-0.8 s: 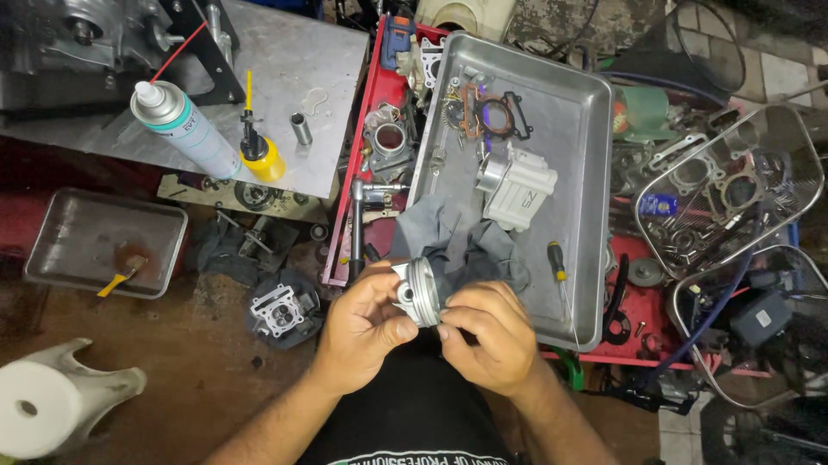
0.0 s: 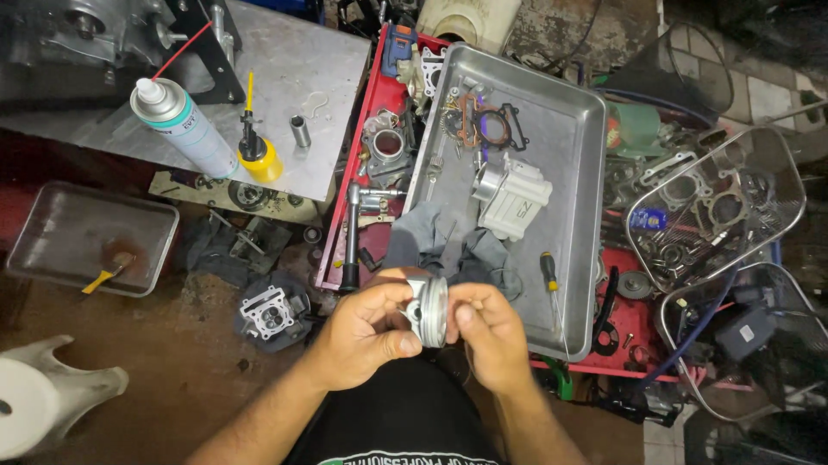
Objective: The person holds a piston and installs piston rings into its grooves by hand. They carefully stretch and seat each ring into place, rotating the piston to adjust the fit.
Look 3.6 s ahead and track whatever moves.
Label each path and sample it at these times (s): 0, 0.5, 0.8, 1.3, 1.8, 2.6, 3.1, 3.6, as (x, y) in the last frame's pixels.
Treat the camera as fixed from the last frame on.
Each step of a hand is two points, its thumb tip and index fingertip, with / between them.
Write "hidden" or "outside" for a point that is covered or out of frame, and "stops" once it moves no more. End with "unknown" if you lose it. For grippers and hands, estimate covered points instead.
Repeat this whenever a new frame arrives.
silver piston: (428, 311) (432, 324) (431, 324) (433, 322) (431, 319) (443, 347) (430, 355) (442, 324)
thin metal piston ring: (444, 311) (446, 327) (446, 327) (450, 324) (448, 321) (458, 312) (430, 336) (542, 245)
left hand: (418, 344)/(427, 297) (427, 360)/(435, 314) (425, 361)/(431, 322) (424, 359)/(428, 325) (421, 351)/(437, 310) (431, 350)/(441, 341) (420, 331)/(419, 347) (437, 321)/(432, 318)
right hand: (463, 313)/(450, 298) (449, 309)/(446, 302) (451, 303)/(451, 300) (454, 301)/(455, 299) (454, 298)/(456, 296) (473, 285)/(460, 280) (456, 322)/(425, 327) (570, 296)/(549, 297)

